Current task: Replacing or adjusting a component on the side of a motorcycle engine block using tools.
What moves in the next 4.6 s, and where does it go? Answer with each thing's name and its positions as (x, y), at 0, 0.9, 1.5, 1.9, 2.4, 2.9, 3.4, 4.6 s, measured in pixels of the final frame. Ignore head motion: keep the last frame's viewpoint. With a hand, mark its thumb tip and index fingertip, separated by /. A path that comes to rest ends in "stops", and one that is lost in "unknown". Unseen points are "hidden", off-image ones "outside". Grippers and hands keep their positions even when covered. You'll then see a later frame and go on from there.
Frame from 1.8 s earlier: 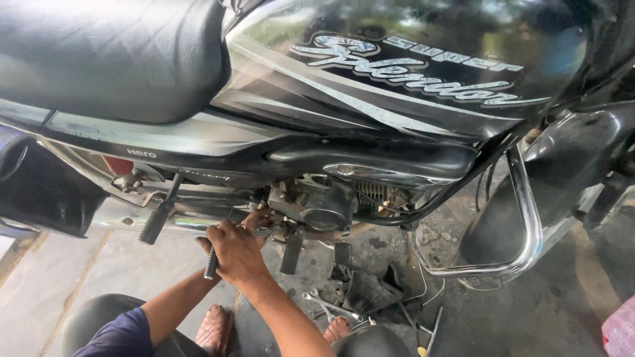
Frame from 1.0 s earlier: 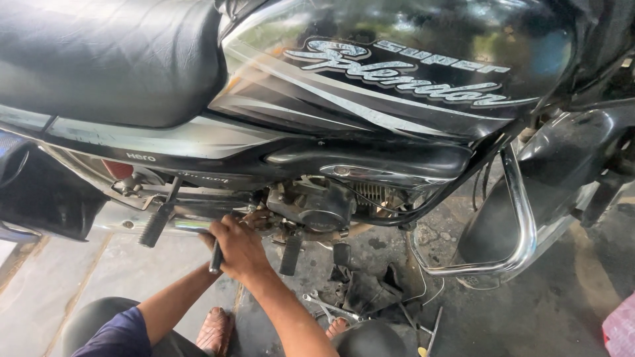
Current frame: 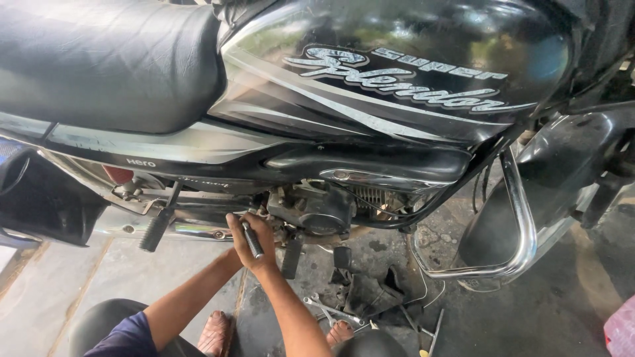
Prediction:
kick-start lever: (250, 235) (254, 229) (272, 218) (276, 216) (280, 200) (292, 198) (291, 197) (287, 200)
left hand: (247, 220)/(264, 232) (258, 230)/(269, 230) (268, 228)/(269, 226) (270, 230)/(269, 224) (273, 227)/(271, 221) stops
right hand: (241, 217)/(244, 226) (229, 219)/(240, 233) (248, 207)/(253, 211) (252, 203)/(259, 203) (277, 192)/(280, 209) (284, 191)/(285, 207) (285, 191)/(288, 211) (298, 190)/(328, 185)

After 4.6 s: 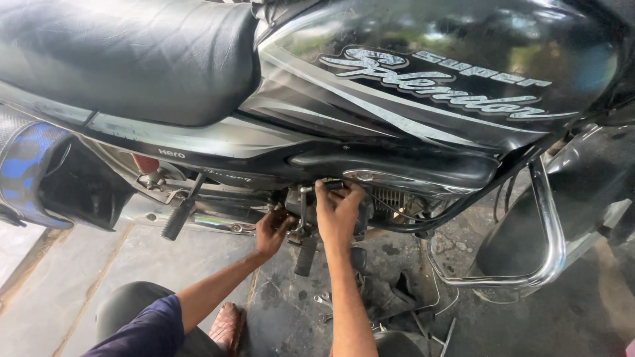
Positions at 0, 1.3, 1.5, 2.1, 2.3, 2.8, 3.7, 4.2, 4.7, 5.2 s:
right hand: (318, 184)/(348, 181) (319, 188)/(335, 188) stops

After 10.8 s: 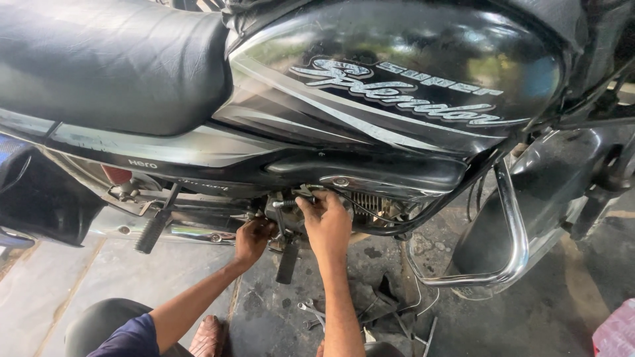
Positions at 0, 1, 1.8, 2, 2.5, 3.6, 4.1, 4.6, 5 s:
long steel spanner: (316, 312) (316, 312) (316, 312) (316, 312) (330, 317) (274, 261) (258, 265) (237, 243) (230, 243)
left hand: (271, 226)/(269, 224) (273, 226)/(270, 222) (270, 226)/(270, 222) (269, 236)/(271, 226) (280, 230)/(278, 226) (283, 223)/(280, 216) stops
right hand: (298, 199)/(313, 194) (297, 199)/(310, 195) (299, 206)/(313, 201) (307, 273)/(310, 273) (320, 321)/(320, 316) (271, 245)/(279, 248) (261, 245)/(259, 248) (249, 236)/(240, 236) (233, 231)/(228, 231)

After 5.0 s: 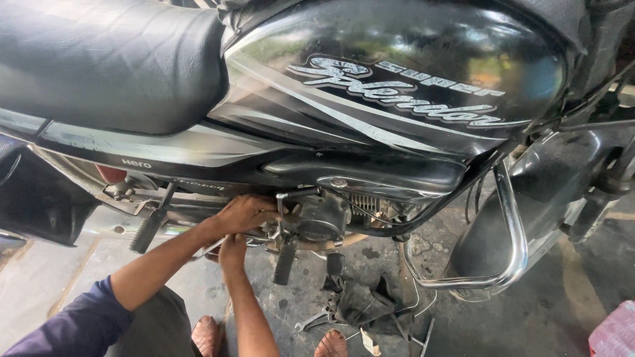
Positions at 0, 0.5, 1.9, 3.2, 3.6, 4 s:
long steel spanner: (226, 239) (263, 262) (281, 247) (265, 259) (230, 252) (274, 256)
right hand: (231, 228)/(226, 227) (261, 239)/(258, 255) (273, 232)/(270, 247) (264, 238)/(260, 252) (247, 236)/(229, 239) (273, 236)/(268, 250)

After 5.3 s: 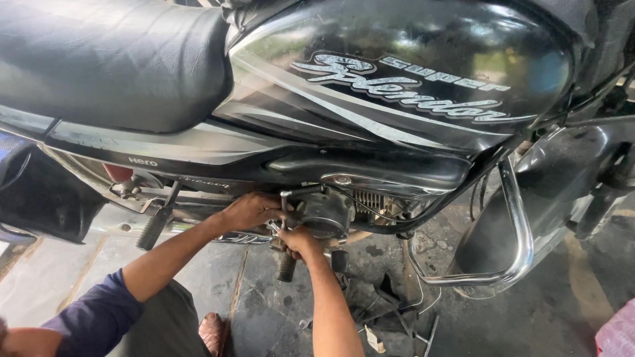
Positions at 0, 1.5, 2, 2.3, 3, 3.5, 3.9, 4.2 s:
long steel spanner: (285, 243) (253, 254) (244, 258) (264, 257) (279, 257) (279, 260) (278, 255) (274, 255)
left hand: (283, 216)/(285, 212) (281, 219)/(288, 212) (281, 219)/(287, 211) (281, 218)/(284, 211) (287, 219)/(282, 199) (303, 219)/(323, 203) (303, 230)/(320, 214) (303, 225)/(308, 214)
right hand: (278, 232)/(281, 243) (257, 251)/(242, 261) (250, 251)/(234, 262) (267, 248)/(261, 259) (278, 248)/(277, 261) (261, 271)/(271, 271) (270, 276)/(275, 269) (265, 277)/(271, 274)

